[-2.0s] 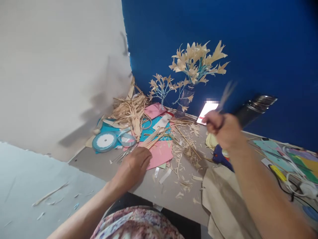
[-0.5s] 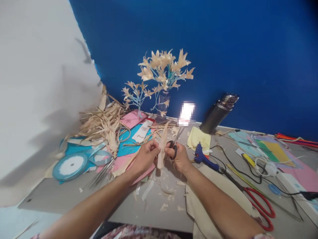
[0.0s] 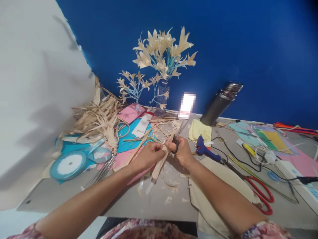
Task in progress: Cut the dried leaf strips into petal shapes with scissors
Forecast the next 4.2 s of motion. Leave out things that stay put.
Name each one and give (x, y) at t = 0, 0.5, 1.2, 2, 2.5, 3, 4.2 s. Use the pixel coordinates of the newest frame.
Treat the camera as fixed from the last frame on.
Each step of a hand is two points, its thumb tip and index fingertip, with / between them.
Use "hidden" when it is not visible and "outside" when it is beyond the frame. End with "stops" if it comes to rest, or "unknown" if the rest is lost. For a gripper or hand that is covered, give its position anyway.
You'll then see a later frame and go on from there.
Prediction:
small black-handled scissors: (177, 138) (173, 138) (170, 154) (161, 150) (163, 154) stops
pale dried leaf strip: (163, 157) (161, 156) (158, 149) (153, 148) (156, 145) (157, 144) (160, 147)
thin wooden stick: hidden hidden hidden (167, 136) (170, 137) (164, 143) hidden
right hand: (165, 143)/(166, 141) (167, 141)/(169, 143) (163, 161)/(162, 159) (163, 152)/(165, 156) (176, 142)/(176, 143) (166, 142)/(169, 145) (169, 141)/(164, 137)

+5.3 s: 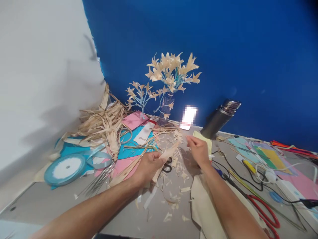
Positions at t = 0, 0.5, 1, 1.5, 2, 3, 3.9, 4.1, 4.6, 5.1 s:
pale dried leaf strip: (166, 156) (167, 152) (168, 153) (167, 151) (167, 164) (170, 153) (166, 147) stops
thin wooden stick: (185, 138) (177, 148) (158, 151) (197, 136) (164, 151) (185, 144) (164, 146) (164, 148) stops
left hand: (168, 157)/(164, 162) (166, 152)/(164, 160) (167, 156)/(165, 168) (165, 153)/(164, 160) (169, 157)/(166, 167) (162, 151)/(163, 142) (165, 153)/(163, 153) (167, 155)/(165, 156) (170, 155)/(166, 162) (167, 155)/(164, 161)
right hand: (184, 140)/(182, 140) (173, 148)/(171, 148) (167, 151)/(173, 166) (187, 141)/(191, 151) (166, 153)/(169, 166) (170, 155)/(174, 158) (171, 149)/(168, 159) (169, 152)/(167, 161) (169, 151)/(168, 162) (168, 154)/(165, 163)

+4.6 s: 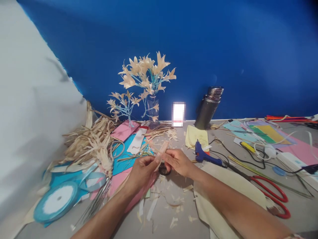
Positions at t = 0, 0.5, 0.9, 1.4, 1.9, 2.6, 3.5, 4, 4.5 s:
pale dried leaf strip: (160, 155) (159, 154) (156, 163) (157, 155) (158, 160) (156, 154) (154, 156) (158, 162) (160, 157)
thin wooden stick: (153, 154) (152, 155) (153, 156) (177, 136) (155, 155) (154, 157) (167, 139) (166, 140) (165, 141)
left hand: (162, 159)/(162, 167) (160, 159)/(159, 166) (161, 160)/(160, 168) (159, 157)/(155, 165) (161, 159)/(160, 167) (159, 155)/(159, 161) (157, 155)/(157, 161) (161, 158)/(160, 167) (160, 157)/(162, 164)
right hand: (160, 156)/(163, 166) (160, 159)/(161, 168) (159, 161)/(156, 166) (177, 139)/(173, 133) (158, 160)/(154, 166) (162, 161)/(155, 155) (172, 144)/(168, 139) (164, 162)/(157, 152) (164, 153)/(165, 149)

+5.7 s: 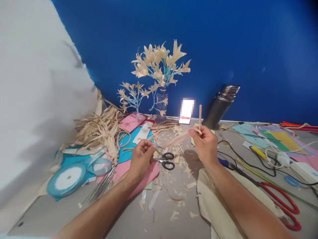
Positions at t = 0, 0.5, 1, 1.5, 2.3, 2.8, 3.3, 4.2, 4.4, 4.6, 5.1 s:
pale dried leaf strip: (171, 142) (157, 138) (168, 145) (171, 147) (170, 142) (172, 145) (173, 143) (169, 152) (168, 139) (164, 143) (166, 145)
thin wooden stick: (200, 121) (165, 153) (158, 144) (163, 146) (163, 147) (163, 147) (194, 147) (197, 140) (198, 139) (180, 152) (177, 152)
left hand: (159, 146)/(154, 151) (160, 146)/(158, 151) (163, 151)/(160, 156) (166, 153)/(164, 156) (161, 147)/(158, 152) (166, 152)/(163, 157) (163, 150)/(159, 155) (167, 153)/(163, 157) (161, 148)/(157, 153) (162, 148)/(157, 153) (161, 151)/(159, 153)
right hand: (191, 130)/(191, 132) (171, 153)/(163, 150) (165, 150)/(165, 155) (166, 149)/(169, 158) (185, 132)/(176, 143) (168, 147)/(171, 156) (188, 133)/(187, 139) (170, 144)/(172, 154) (192, 125)/(189, 136) (174, 141)/(175, 144) (172, 147)/(172, 147)

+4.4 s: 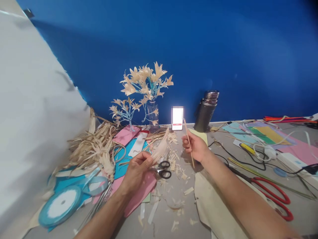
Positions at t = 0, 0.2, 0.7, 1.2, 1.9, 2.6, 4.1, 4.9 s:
pale dried leaf strip: (160, 149) (157, 153) (158, 155) (164, 154) (165, 154) (162, 165) (158, 158) (159, 154)
thin wooden stick: (189, 144) (174, 159) (172, 160) (178, 155) (189, 147) (167, 151) hidden hidden
left hand: (154, 158)/(151, 164) (155, 158)/(152, 164) (154, 161)/(153, 164) (157, 159)/(155, 163) (157, 161)/(154, 164) (156, 161)/(161, 160) (161, 162)/(158, 166) (158, 162)/(155, 166)
right hand: (182, 132)/(181, 142) (168, 149)/(169, 152) (167, 156)/(167, 156) (160, 162)/(159, 164) (181, 132)/(182, 140) (162, 169)/(166, 165) (160, 158)/(166, 174) (163, 154)/(164, 170)

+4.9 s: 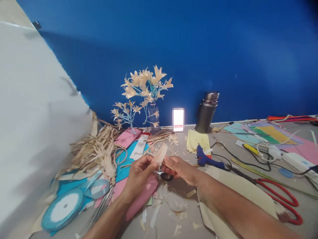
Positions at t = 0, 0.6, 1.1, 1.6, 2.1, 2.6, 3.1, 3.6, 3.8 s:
small black-handled scissors: (163, 173) (163, 173) (163, 173) (163, 173) (163, 173) (169, 173) (180, 154) (165, 159) (167, 160)
pale dried leaf strip: (160, 155) (167, 156) (159, 158) (166, 171) (151, 154) (156, 172) (152, 150) (152, 153) (151, 155)
thin wooden stick: hidden (190, 168) (165, 184) (162, 154) (162, 154) (162, 154) (162, 154) hidden hidden
left hand: (159, 163)/(156, 167) (160, 166)/(155, 171) (154, 164)/(152, 169) (159, 167)/(154, 172) (156, 160)/(155, 163) (158, 166)/(153, 171) (152, 158)/(151, 158) (151, 158)/(151, 162) (150, 160)/(149, 164)
right hand: (164, 155)/(164, 172) (180, 138)/(188, 151) (164, 157)/(164, 157) (172, 170)/(174, 168) (162, 170)/(162, 169) (178, 173)/(177, 173) (178, 162)/(178, 158) (167, 162)/(166, 172) (167, 163)/(167, 173)

